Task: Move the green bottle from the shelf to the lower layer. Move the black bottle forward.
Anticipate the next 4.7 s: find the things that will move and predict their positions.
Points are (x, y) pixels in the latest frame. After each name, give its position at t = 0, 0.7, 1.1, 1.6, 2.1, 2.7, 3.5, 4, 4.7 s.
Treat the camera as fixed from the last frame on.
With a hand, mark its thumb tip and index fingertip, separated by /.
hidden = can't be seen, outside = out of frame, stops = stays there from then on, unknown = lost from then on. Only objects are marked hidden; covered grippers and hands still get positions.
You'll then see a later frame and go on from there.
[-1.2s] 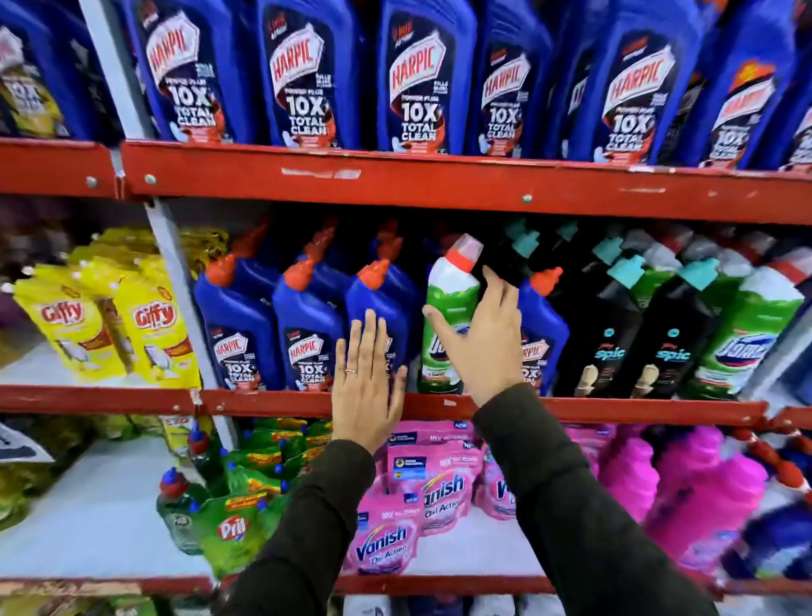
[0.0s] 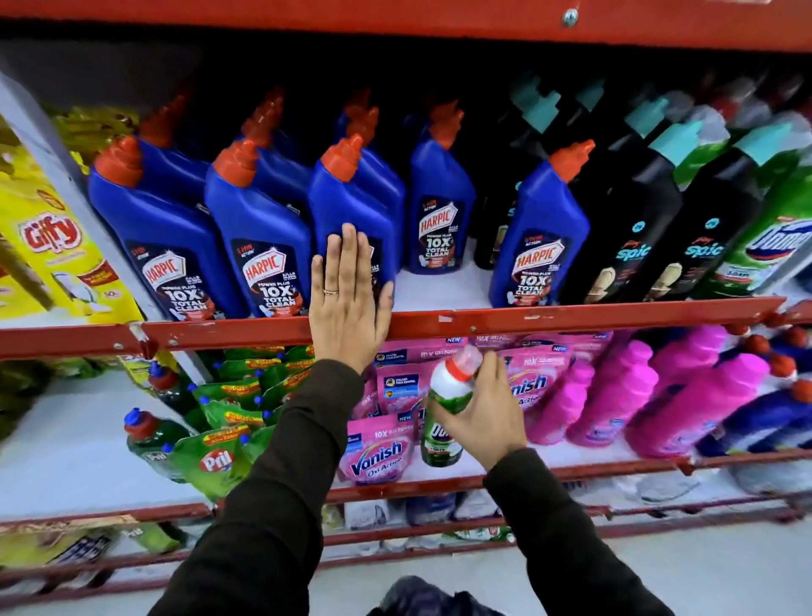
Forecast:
green Domex bottle: (447, 409) (446, 431) stops
blue Harpic bottle with orange cap: (540, 236) (540, 236) (532, 230) (456, 238) (443, 239) (452, 240) stops
black Spic bottle with teal cap: (705, 226) (705, 226) (705, 226) (705, 226) (705, 226) (707, 218) (681, 238) (547, 231) (546, 229)
right hand: (425, 402)/(470, 367) (455, 369)/(504, 333) (510, 222)/(573, 188) (437, 215)/(482, 183) (419, 219)/(467, 180) (741, 149)/outside (689, 145)/(750, 145) (524, 176)/(578, 169) (454, 306)/(502, 285)

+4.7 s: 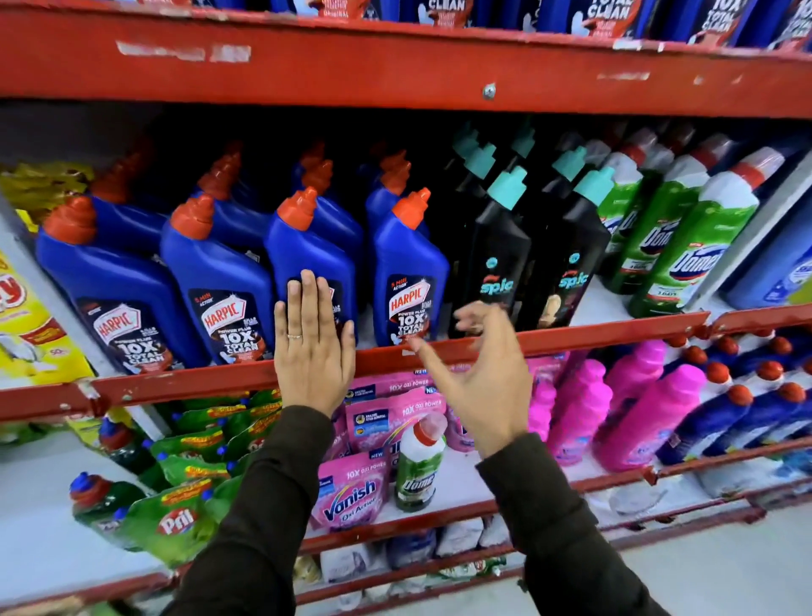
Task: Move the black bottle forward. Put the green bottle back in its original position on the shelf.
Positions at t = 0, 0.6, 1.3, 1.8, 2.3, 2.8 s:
green Domex bottle: (419, 464) (423, 461) (641, 269) (667, 235) (648, 233) (637, 244)
right hand: (416, 340)/(458, 318) (405, 461)/(443, 424) (617, 240)/(686, 201) (653, 210)/(719, 184) (638, 208)/(696, 186) (623, 231)/(691, 197)

